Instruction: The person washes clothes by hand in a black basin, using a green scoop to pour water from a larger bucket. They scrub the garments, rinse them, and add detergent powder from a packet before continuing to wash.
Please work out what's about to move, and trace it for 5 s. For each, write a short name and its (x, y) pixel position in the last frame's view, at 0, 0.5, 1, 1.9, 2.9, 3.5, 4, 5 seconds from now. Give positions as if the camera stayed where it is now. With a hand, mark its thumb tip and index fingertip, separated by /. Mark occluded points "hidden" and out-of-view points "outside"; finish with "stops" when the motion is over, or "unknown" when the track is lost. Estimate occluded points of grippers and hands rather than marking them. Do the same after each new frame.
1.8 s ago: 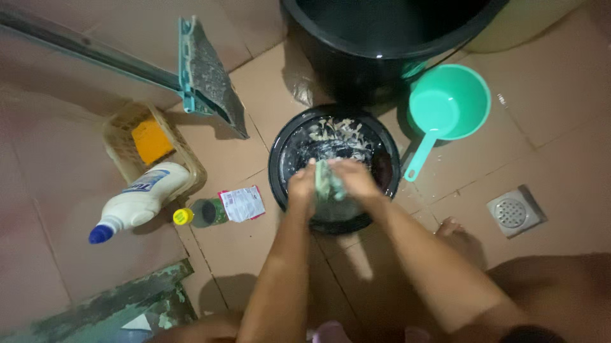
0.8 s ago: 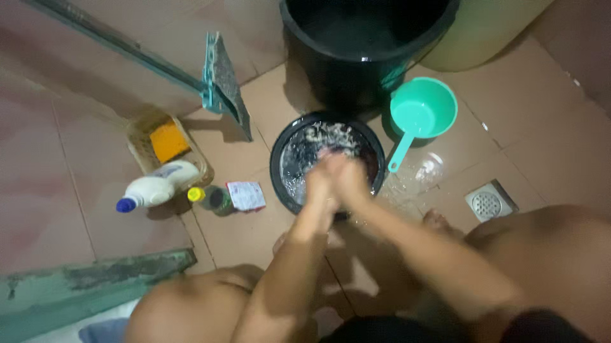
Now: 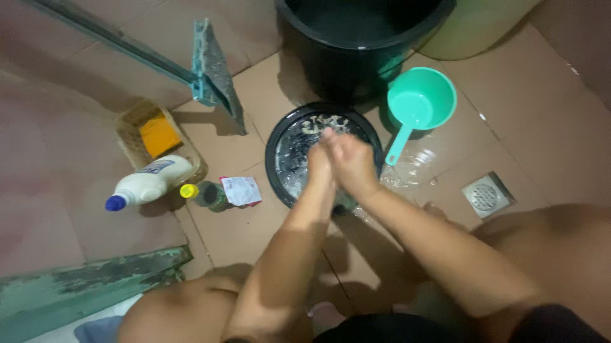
light mint-green garment: (338, 181) (342, 141) (327, 144) (335, 100) (332, 154) (349, 113) (329, 145) (343, 159)
left hand: (332, 131)/(345, 144) (325, 105)/(338, 115) (324, 101)/(337, 112) (298, 85)/(302, 98) (333, 115)/(336, 126) (326, 108)/(326, 110) (325, 107)/(337, 123) (331, 126)/(337, 136)
right hand: (333, 131)/(337, 141) (331, 99)/(335, 114) (330, 115)/(333, 117) (358, 82)/(360, 81) (328, 128)/(328, 132) (360, 83)/(354, 95) (323, 113)/(321, 117) (327, 119)/(327, 120)

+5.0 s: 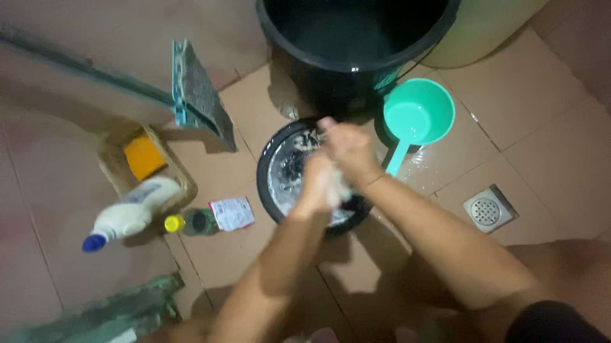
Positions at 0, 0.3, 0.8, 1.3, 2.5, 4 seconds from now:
light mint-green garment: (338, 181) (345, 183) (334, 178) (338, 158) (315, 167) (332, 179)
left hand: (325, 144)/(331, 153) (329, 144)/(338, 147) (327, 151)/(338, 150) (308, 123)/(325, 140) (314, 147)/(325, 148) (324, 153)/(334, 157)
right hand: (320, 140)/(319, 141) (324, 138)/(324, 139) (306, 156)/(305, 152) (357, 100)/(355, 124) (309, 162)/(312, 159) (327, 145)/(329, 154)

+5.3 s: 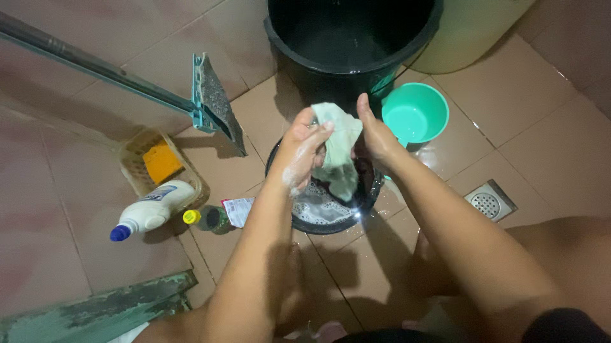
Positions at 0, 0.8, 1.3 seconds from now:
light mint-green garment: (338, 145) (331, 187) (302, 191)
left hand: (330, 123)/(335, 117) (314, 135)/(328, 143) (298, 186)/(294, 182)
right hand: (362, 99)/(346, 122) (319, 138)/(324, 148) (326, 201)/(326, 208)

